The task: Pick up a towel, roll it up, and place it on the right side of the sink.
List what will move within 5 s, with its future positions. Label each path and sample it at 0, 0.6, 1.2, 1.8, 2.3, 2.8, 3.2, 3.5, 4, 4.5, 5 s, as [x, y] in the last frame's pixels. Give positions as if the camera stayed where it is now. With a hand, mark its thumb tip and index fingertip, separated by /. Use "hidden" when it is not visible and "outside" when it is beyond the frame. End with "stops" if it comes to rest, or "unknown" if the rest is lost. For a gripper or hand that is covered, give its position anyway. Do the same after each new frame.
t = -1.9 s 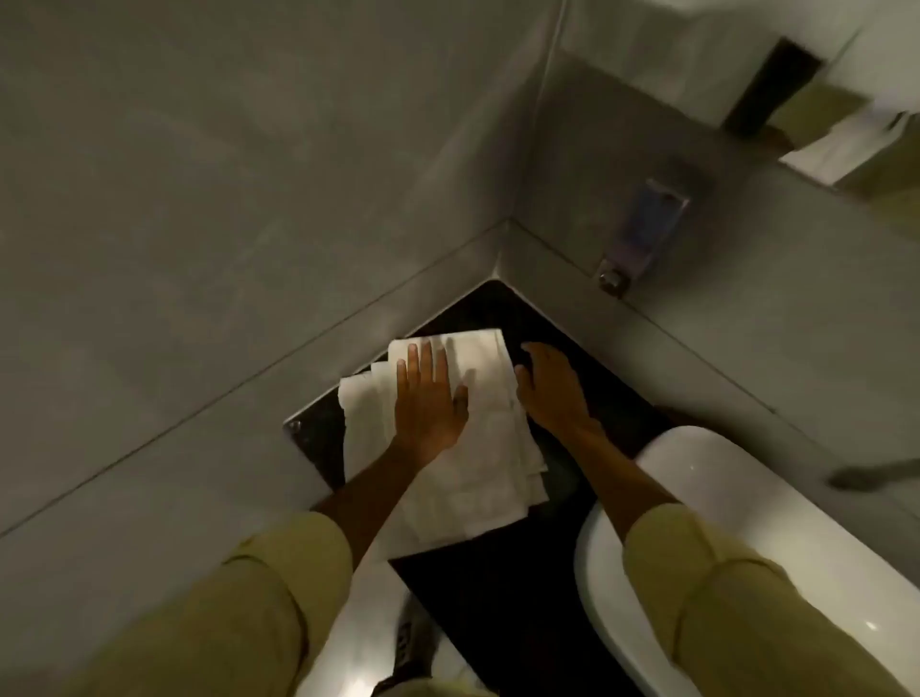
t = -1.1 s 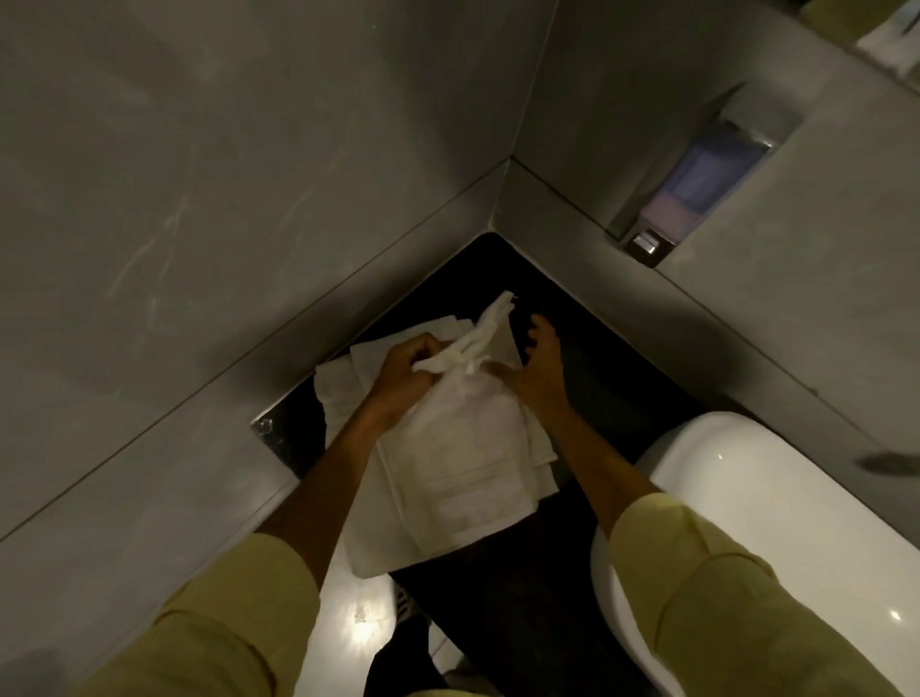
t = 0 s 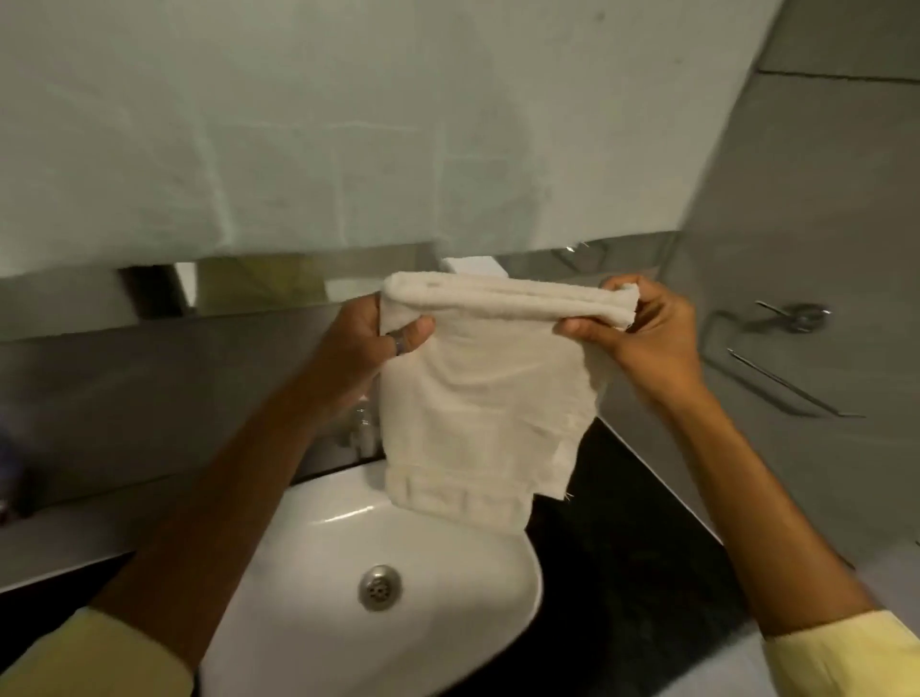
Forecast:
white hand towel: [489, 395] [635, 481] [590, 514] [598, 552] [605, 553] [603, 561] [605, 564] [609, 565] [605, 572] [617, 581] [618, 583]
left hand: [434, 323]/[440, 301] [598, 412]/[593, 408] [616, 562]/[585, 532] [580, 490]/[582, 460] [573, 472]/[575, 466] [574, 479]/[577, 467] [580, 491]/[582, 487] [584, 522]/[585, 498] [581, 529]/[593, 497] [601, 535]/[599, 520] [603, 583]/[605, 537]
right hand: [564, 330]/[593, 303] [678, 435]/[685, 424] [620, 545]/[613, 518] [626, 491]/[620, 468] [643, 492]/[635, 479] [634, 492]/[628, 485] [644, 520]/[635, 499] [648, 553]/[641, 529] [632, 541]/[630, 508] [647, 569]/[638, 537] [639, 596]/[628, 554]

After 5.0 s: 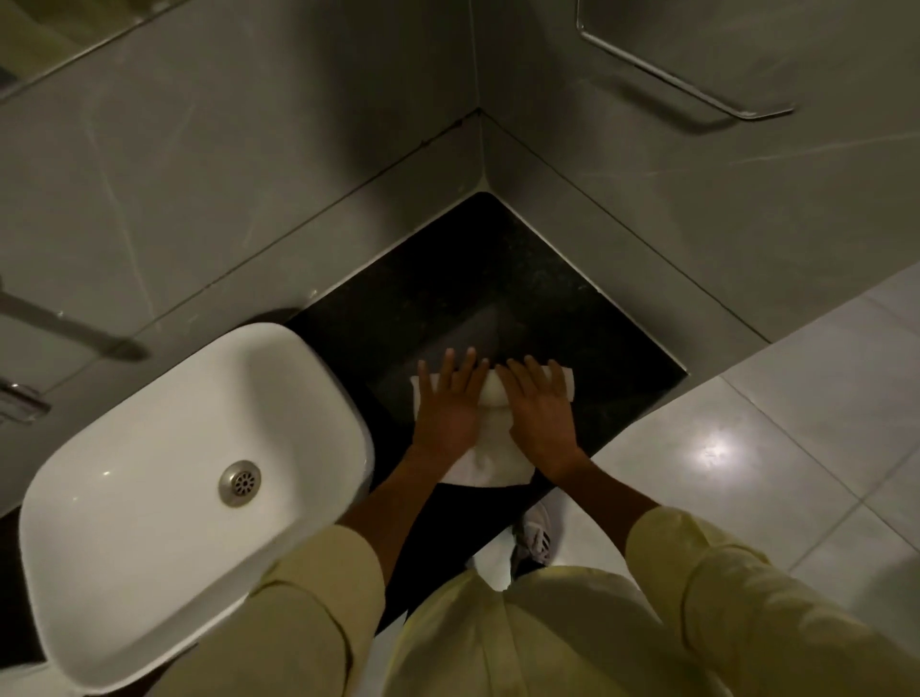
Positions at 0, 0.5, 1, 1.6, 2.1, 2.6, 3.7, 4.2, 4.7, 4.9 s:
white hand towel: [493, 410] [485, 446] [480, 489] [468, 485] [483, 477] [470, 457] [441, 420] [398, 376] [439, 385] [445, 381]
left hand: [477, 414]/[479, 363] [471, 420]/[480, 387] [461, 484]/[497, 427] [456, 483]/[476, 442] [447, 471]/[485, 432] [442, 452]/[478, 423] [408, 403]/[461, 388] [363, 382]/[427, 342] [395, 361]/[437, 333] [399, 377]/[443, 340]
right hand: [516, 418]/[506, 375] [514, 423]/[509, 384] [517, 500]/[517, 453] [513, 516]/[499, 447] [508, 493]/[530, 472] [504, 433]/[508, 449] [529, 404]/[516, 393] [574, 392]/[543, 384] [481, 418]/[485, 365] [546, 438]/[526, 401]

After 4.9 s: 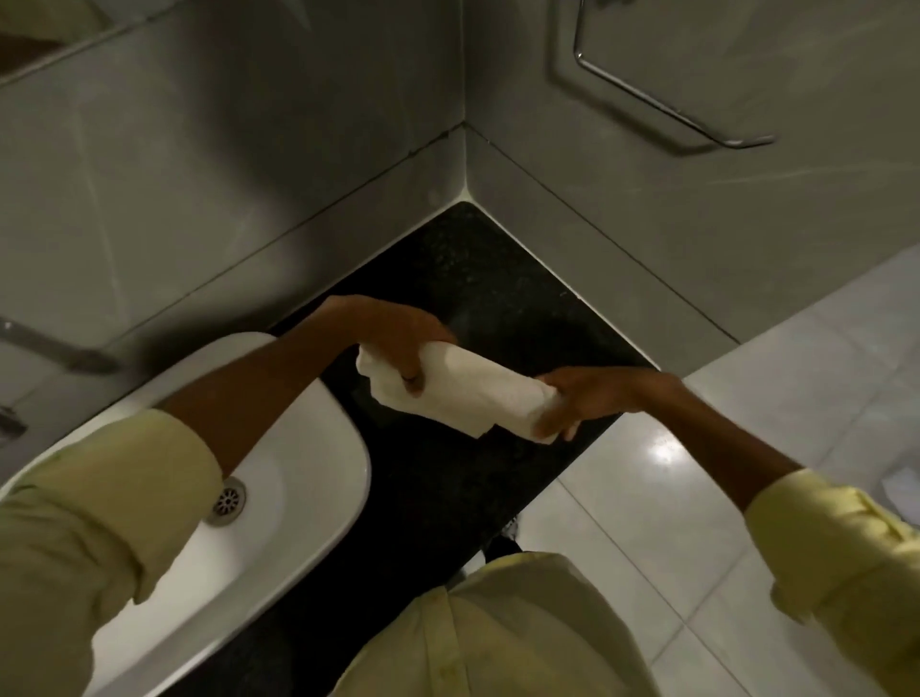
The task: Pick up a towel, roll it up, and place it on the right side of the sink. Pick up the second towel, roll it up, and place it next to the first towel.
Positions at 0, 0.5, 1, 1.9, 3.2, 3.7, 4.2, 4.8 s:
white hand towel: [460, 388] [445, 381] [463, 396] [366, 304] hidden [379, 313] stops
white hand towel: outside outside outside outside outside outside [329, 372] [508, 397]
left hand: [403, 385]/[442, 348] [408, 387]/[443, 352] [434, 408]/[463, 362] [302, 328]/[263, 289] outside outside [252, 373]/[245, 339] [523, 401]/[505, 357]
right hand: [546, 439]/[523, 405] [457, 412]/[448, 347] [484, 423]/[464, 377] [344, 347]/[346, 295] outside outside [385, 355]/[327, 329] [549, 350]/[560, 328]

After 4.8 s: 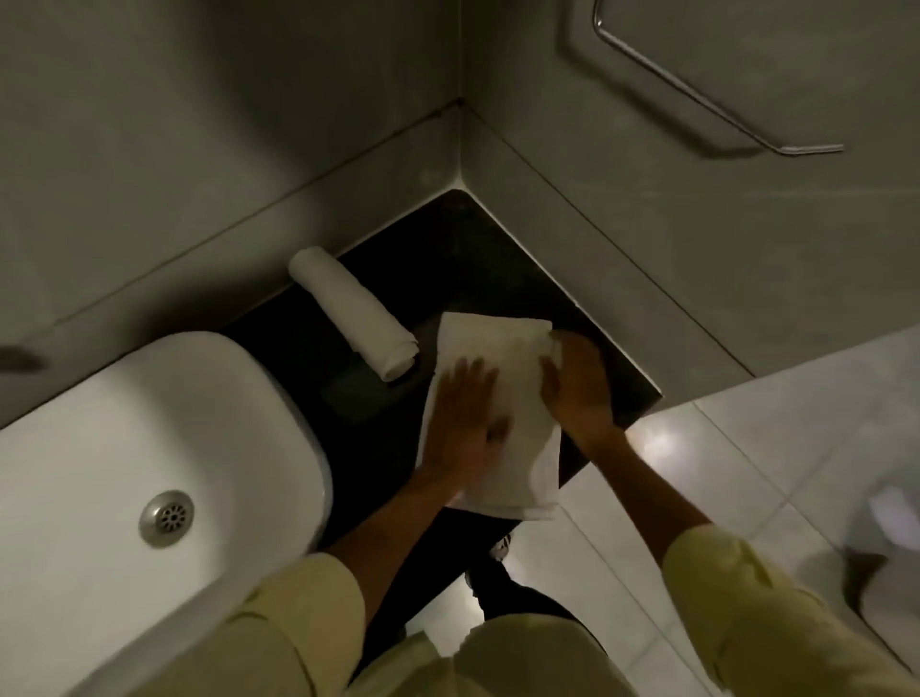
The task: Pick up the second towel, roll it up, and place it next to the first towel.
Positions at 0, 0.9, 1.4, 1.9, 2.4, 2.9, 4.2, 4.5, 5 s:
white hand towel: [493, 414] [490, 426] [491, 433] [490, 438] [492, 448] [490, 461] [466, 510] [488, 503] [418, 294]
left hand: [509, 422]/[491, 370] [474, 358]/[474, 317] [462, 382]/[481, 349] [478, 359]/[482, 353] [469, 382]/[483, 357] [458, 471]/[476, 413] [442, 529]/[463, 478] [446, 508]/[470, 464] [367, 292]/[306, 282]
right hand: [541, 366]/[554, 340] [521, 356]/[524, 316] [532, 399]/[529, 361] [531, 381]/[530, 360] [537, 398]/[531, 366] [532, 477]/[534, 425] [503, 535]/[513, 503] [495, 529]/[480, 468] [431, 325]/[433, 283]

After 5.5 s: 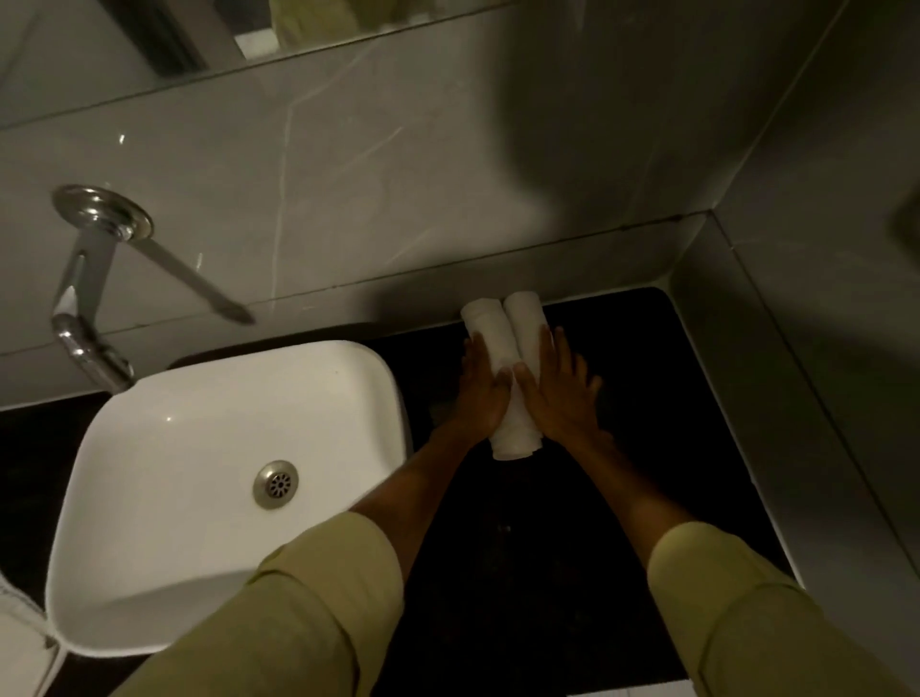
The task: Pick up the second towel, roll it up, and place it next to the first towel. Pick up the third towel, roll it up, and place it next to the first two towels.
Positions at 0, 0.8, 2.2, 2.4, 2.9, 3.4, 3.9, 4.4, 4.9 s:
white hand towel: [22, 647] [22, 647] [246, 524] [468, 597] [619, 547] [593, 557] [587, 567] [582, 576] [580, 577]
left hand: [508, 367]/[472, 339] outside outside/[10, 577] [303, 683]/[375, 606] [586, 564]/[560, 533] [611, 518]/[635, 467] [607, 512]/[640, 451] [584, 531]/[613, 516] [599, 511]/[616, 486]
right hand: [519, 363]/[547, 329] outside [82, 672]/[153, 536] outside/[465, 649] [659, 605]/[687, 586] [643, 557]/[665, 517] [650, 530]/[679, 494] [650, 592]/[664, 543] [663, 564]/[677, 528]

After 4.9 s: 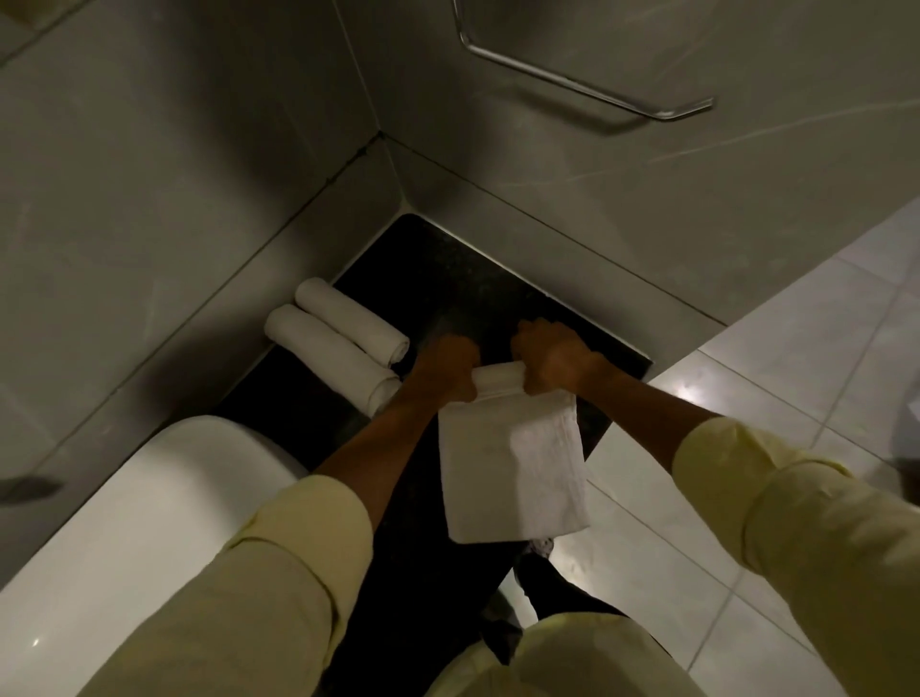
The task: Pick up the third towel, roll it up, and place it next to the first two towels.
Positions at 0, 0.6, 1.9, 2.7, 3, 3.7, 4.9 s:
white hand towel: [510, 453] [516, 468] [516, 514] [516, 479] [513, 480] [517, 479] [364, 282]
left hand: [470, 392]/[471, 367] [482, 403]/[485, 385] [488, 510]/[503, 468] [494, 464]/[508, 434] [495, 495]/[505, 426] [480, 502]/[514, 447] [347, 326]/[297, 326]
right hand: [527, 389]/[521, 360] [538, 398]/[525, 375] [542, 503]/[533, 455] [537, 460]/[531, 420] [531, 493]/[527, 444] [542, 515]/[532, 477] [360, 318]/[356, 275]

